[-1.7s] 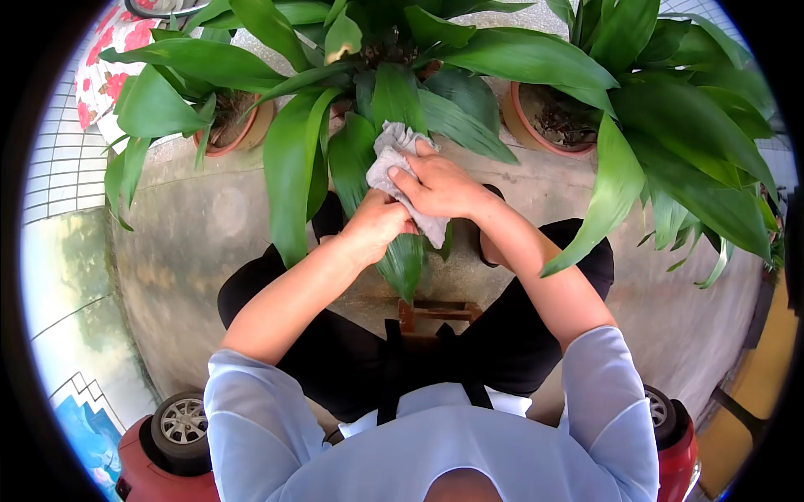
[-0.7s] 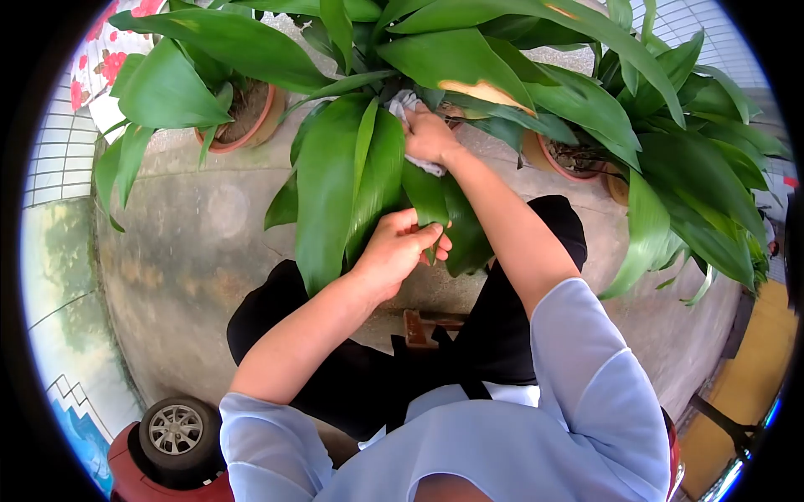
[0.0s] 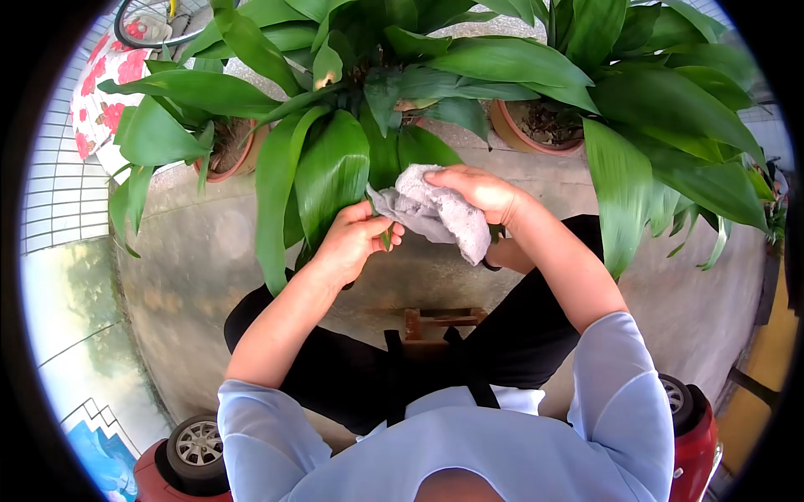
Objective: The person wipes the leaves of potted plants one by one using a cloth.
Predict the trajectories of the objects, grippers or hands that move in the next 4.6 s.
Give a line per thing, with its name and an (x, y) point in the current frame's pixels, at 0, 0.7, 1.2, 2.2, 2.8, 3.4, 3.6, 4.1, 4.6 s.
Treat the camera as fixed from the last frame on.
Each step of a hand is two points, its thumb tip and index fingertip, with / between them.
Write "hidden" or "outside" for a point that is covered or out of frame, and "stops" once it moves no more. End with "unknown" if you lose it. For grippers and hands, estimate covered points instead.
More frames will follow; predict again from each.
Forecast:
light gray cloth: (436, 210) (416, 187) (426, 190) (452, 198) (524, 135) (436, 158) (392, 208) (453, 110) (386, 142)
left hand: (389, 213)/(396, 217) (401, 201)/(409, 223) (387, 211)/(395, 232) (421, 186)/(426, 245) (343, 95)/(341, 83) (376, 72)/(370, 80) (389, 80)/(391, 84) (399, 146)/(399, 148) (389, 165)/(390, 170)
right hand: (429, 168)/(410, 186) (396, 127)/(377, 142) (392, 81)/(363, 82) (449, 213)/(433, 182) (525, 132)/(513, 101) (429, 192)/(416, 156) (403, 233)/(388, 207) (448, 132)/(439, 120) (378, 139)/(383, 136)

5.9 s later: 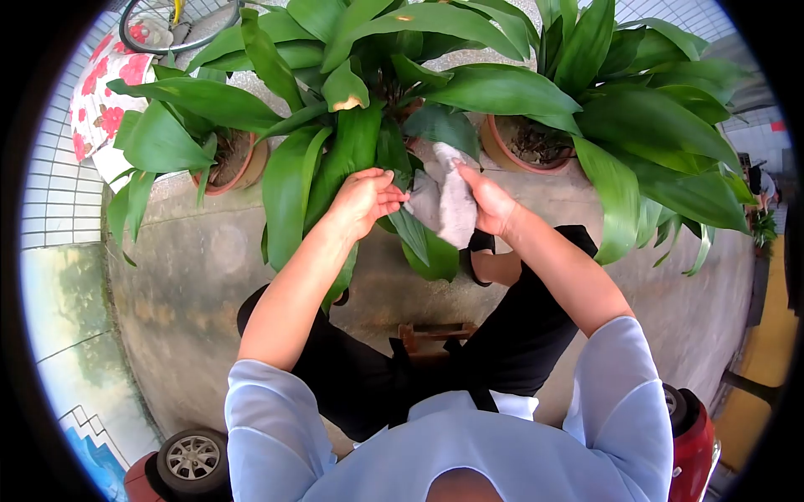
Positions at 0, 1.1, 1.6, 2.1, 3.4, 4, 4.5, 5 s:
light gray cloth: (445, 195) (413, 172) (431, 198) (499, 129) (488, 142) (438, 213) (429, 199) (491, 208)
left hand: (393, 174)/(391, 177) (398, 177)/(393, 181) (410, 149)/(412, 163) (401, 160)/(411, 159) (400, 151)/(399, 148) (416, 169)/(411, 157) (418, 169)/(415, 156) (444, 160)/(445, 149)
right hand: (451, 160)/(429, 167) (398, 151)/(395, 151) (423, 180)/(418, 173) (477, 145)/(475, 130) (500, 138)/(487, 129) (435, 223)/(438, 212) (444, 219)/(448, 207) (502, 223)/(497, 209)

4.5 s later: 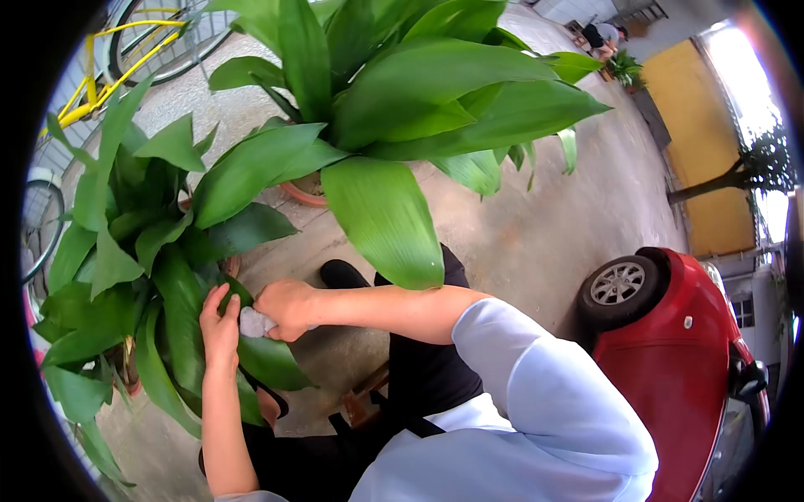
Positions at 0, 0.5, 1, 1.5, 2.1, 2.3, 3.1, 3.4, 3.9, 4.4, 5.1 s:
light gray cloth: (255, 323) (294, 310) (330, 239) (308, 274) (292, 279) (281, 274) (299, 278) (291, 274) (290, 308) (293, 315) (302, 286)
left hand: (234, 298)/(228, 285) (247, 276)/(241, 266) (246, 254)/(243, 229) (241, 324)/(244, 287) (250, 304)/(246, 287) (252, 304)/(251, 288) (251, 305)/(255, 291) (237, 297)/(238, 286) (234, 292)/(261, 284) (230, 302)/(252, 285) (258, 299)/(260, 285)
right hand: (277, 331)/(276, 315) (312, 316)/(301, 304) (347, 256)/(343, 237) (277, 265)/(288, 254) (259, 268)/(267, 269) (261, 286)/(260, 274) (260, 284)/(261, 281) (263, 273)/(262, 270) (264, 300)/(262, 291) (271, 308)/(266, 300) (287, 283)/(279, 275)

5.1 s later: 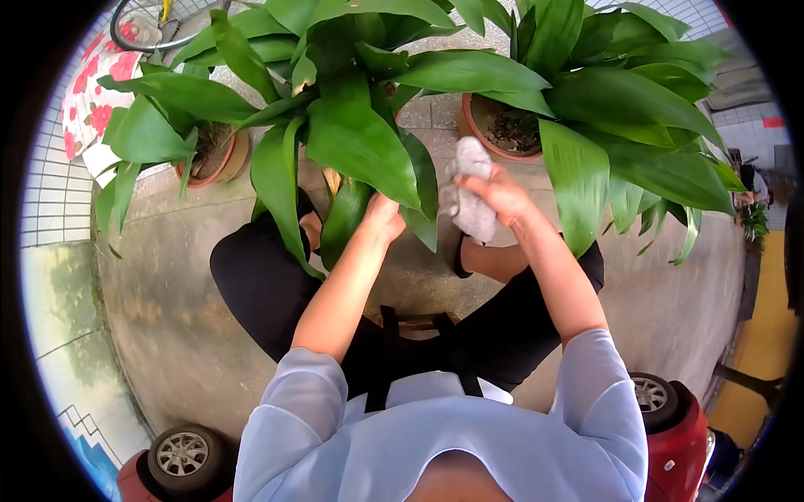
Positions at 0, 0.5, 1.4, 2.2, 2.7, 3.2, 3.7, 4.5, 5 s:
light gray cloth: (472, 191) (452, 205) (417, 231) (444, 217) (446, 204) (448, 191) (447, 259) (393, 196) (409, 209)
left hand: (415, 178)/(421, 170) (418, 216)/(420, 197) (379, 183)/(417, 177) (414, 196)/(433, 204) (421, 205)/(426, 214) (420, 205)/(430, 224) (418, 208)/(429, 206) (412, 231)/(417, 214) (411, 224)/(424, 204)
right hand: (464, 179)/(456, 169) (392, 194)/(390, 182) (423, 251)/(416, 224) (455, 167)/(421, 183) (398, 157)/(388, 155) (430, 217)/(426, 196) (443, 260)/(439, 234) (389, 205)/(397, 196) (388, 193)/(388, 181)

